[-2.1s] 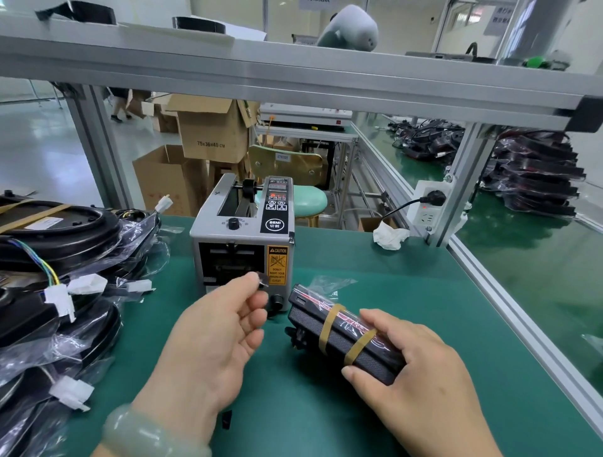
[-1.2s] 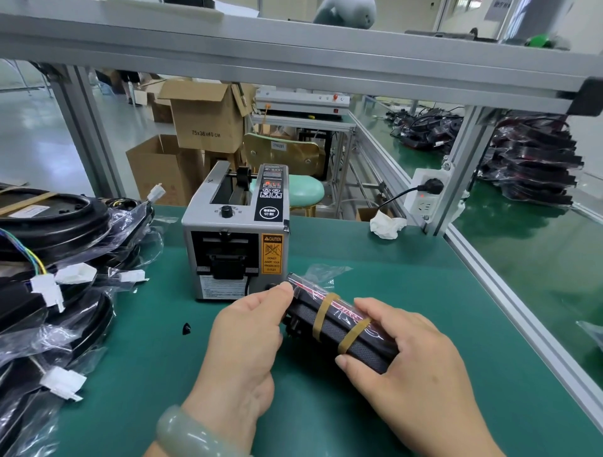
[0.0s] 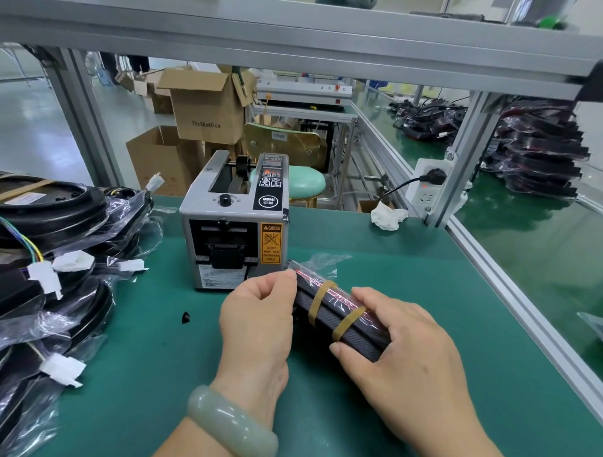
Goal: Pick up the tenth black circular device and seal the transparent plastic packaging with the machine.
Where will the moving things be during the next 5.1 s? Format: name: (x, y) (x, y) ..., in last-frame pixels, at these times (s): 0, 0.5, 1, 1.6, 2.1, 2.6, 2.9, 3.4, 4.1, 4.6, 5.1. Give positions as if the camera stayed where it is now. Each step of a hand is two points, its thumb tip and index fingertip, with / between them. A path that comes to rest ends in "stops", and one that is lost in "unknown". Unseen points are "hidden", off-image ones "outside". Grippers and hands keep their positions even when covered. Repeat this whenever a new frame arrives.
black oval device with rubber bands and clear plastic wrap: (337, 314) (338, 313) (348, 326) (338, 326) (330, 326) (330, 326) (328, 328) (323, 328) stops
left hand: (290, 269)/(293, 277) (300, 256)/(305, 250) (294, 251)/(308, 255) (286, 241)/(306, 255) (222, 248)/(224, 252) (224, 234)/(221, 241) (219, 244)/(223, 247) (311, 302)/(318, 302) (335, 321)/(345, 330) (339, 319)/(352, 330) unknown
right hand: (331, 354)/(343, 297) (330, 356)/(342, 298) (364, 333)/(364, 294) (363, 305)/(370, 323) (369, 310)/(371, 325) (366, 309)/(368, 324) (367, 313)/(363, 326) (352, 301)/(356, 318) (356, 304)/(354, 316) (353, 296)/(356, 316) (355, 303)/(353, 316)

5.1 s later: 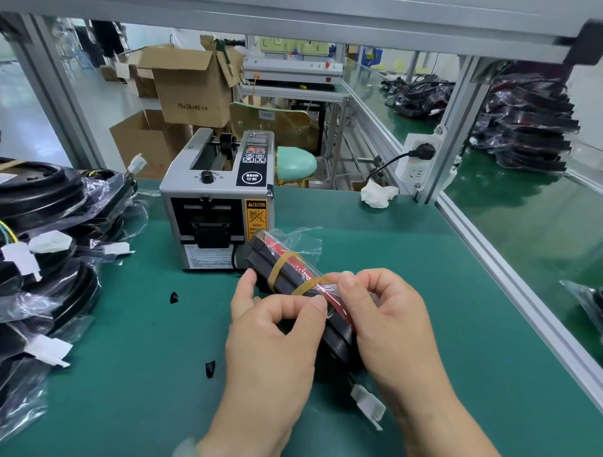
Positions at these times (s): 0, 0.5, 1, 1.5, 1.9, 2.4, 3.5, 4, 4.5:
black oval device with rubber bands and clear plastic wrap: (308, 295) (307, 294) (309, 293) (308, 292) (309, 295) (319, 297) (333, 282) (345, 290) (327, 279)
right hand: (338, 274)/(337, 287) (340, 273)/(339, 287) (341, 272)/(338, 285) (339, 269)/(343, 294) (341, 272)/(340, 287) (344, 267)/(345, 292) (391, 285)/(367, 225) (416, 247)/(402, 248) (320, 324)/(338, 253)

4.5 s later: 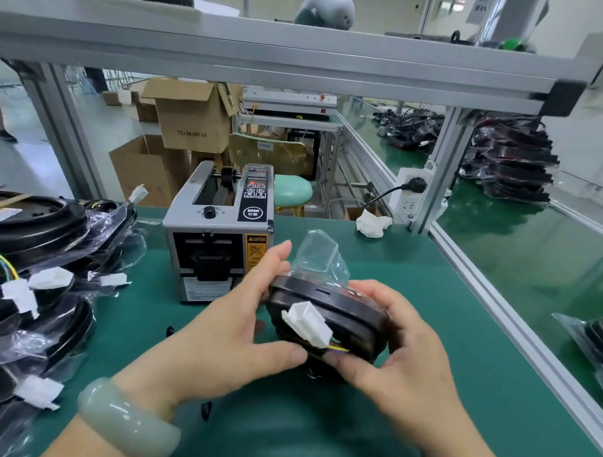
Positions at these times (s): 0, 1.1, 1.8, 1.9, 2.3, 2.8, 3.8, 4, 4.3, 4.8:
black oval device with rubber bands and clear plastic wrap: (328, 318) (335, 321) (340, 316) (338, 316) (332, 317) stops
small piece of black tape: hidden hidden (260, 278) (276, 285) (292, 301) (282, 297) (297, 310) (301, 307) (304, 306) (304, 304)
left hand: (307, 358)/(302, 244) (209, 252)/(211, 254) (256, 273)/(256, 281) (266, 291)/(272, 286) (298, 311)/(303, 316) (282, 294)/(288, 297) (294, 315)/(288, 339) (294, 310)/(292, 333) (298, 305)/(300, 334) (290, 299)/(309, 318)
right hand: (321, 365)/(338, 293) (338, 349)/(342, 292) (341, 351)/(351, 292) (336, 353)/(349, 294) (336, 348)/(341, 294) (332, 348)/(338, 293) (335, 351)/(340, 292) (334, 348)/(341, 291) stops

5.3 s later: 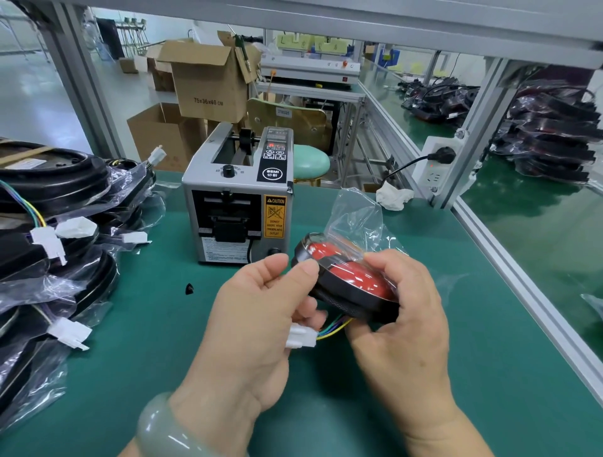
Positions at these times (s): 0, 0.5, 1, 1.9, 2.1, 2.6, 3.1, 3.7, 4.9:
left hand: (313, 261)/(302, 256) (318, 250)/(316, 217) (261, 258)/(297, 267) (228, 211)/(229, 212) (228, 208)/(229, 211) (250, 220)/(250, 229) (299, 253)/(297, 259) (305, 252)/(312, 264) (306, 249)/(315, 261)
right hand: (350, 308)/(359, 253) (352, 313)/(363, 248) (368, 324)/(374, 254) (363, 323)/(372, 263) (362, 326)/(371, 265) (361, 328)/(369, 266) (353, 330)/(365, 272) (353, 331)/(364, 277) (354, 326)/(364, 278)

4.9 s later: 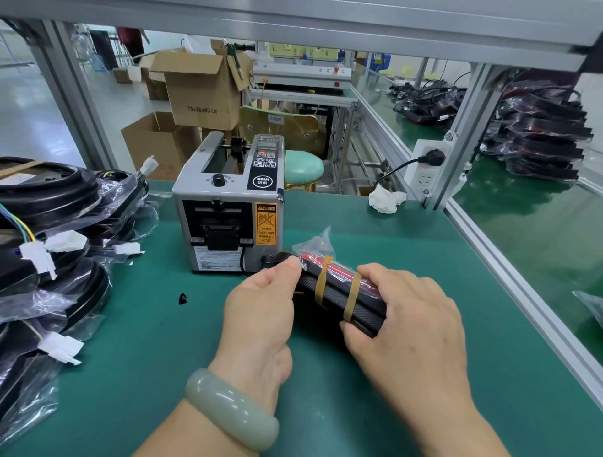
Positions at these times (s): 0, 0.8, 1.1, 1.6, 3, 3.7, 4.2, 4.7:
black oval device with rubber bands and clear plastic wrap: (332, 292) (331, 291) (330, 292) (329, 292) (336, 289) (361, 284) (359, 286) (350, 294)
left hand: (297, 255)/(306, 267) (300, 256)/(303, 261) (298, 256)/(307, 265) (303, 258)/(302, 265) (301, 253)/(297, 258) (221, 233)/(221, 239) (219, 219)/(222, 223) (217, 221)/(217, 217)
right hand: (347, 331)/(355, 282) (348, 331)/(355, 285) (347, 331)/(355, 284) (346, 332)/(356, 284) (357, 345)/(384, 270) (356, 319)/(374, 260) (352, 320)/(370, 254) (341, 327)/(361, 268)

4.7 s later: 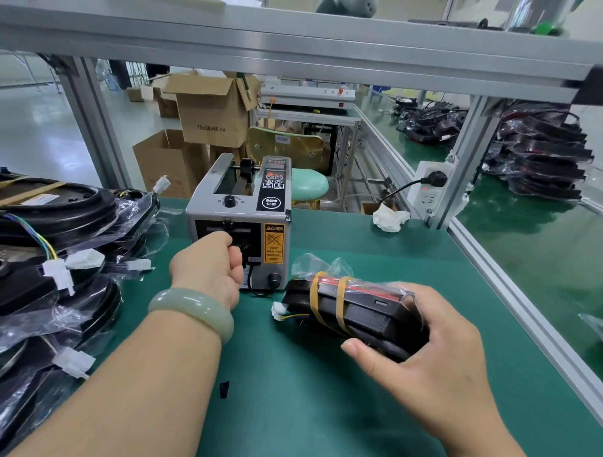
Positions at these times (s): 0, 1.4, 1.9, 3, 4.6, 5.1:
black oval device with rubber bands and clear plastic wrap: (356, 315) (348, 313) (350, 313) (349, 313) hidden outside
left hand: (227, 240)/(226, 236) (340, 280)/(368, 295) (337, 288)/(363, 293) (377, 293)/(333, 262) unknown
right hand: (347, 347)/(366, 290) (321, 327)/(349, 296) (323, 325)/(347, 296) (324, 325)/(352, 293) unknown

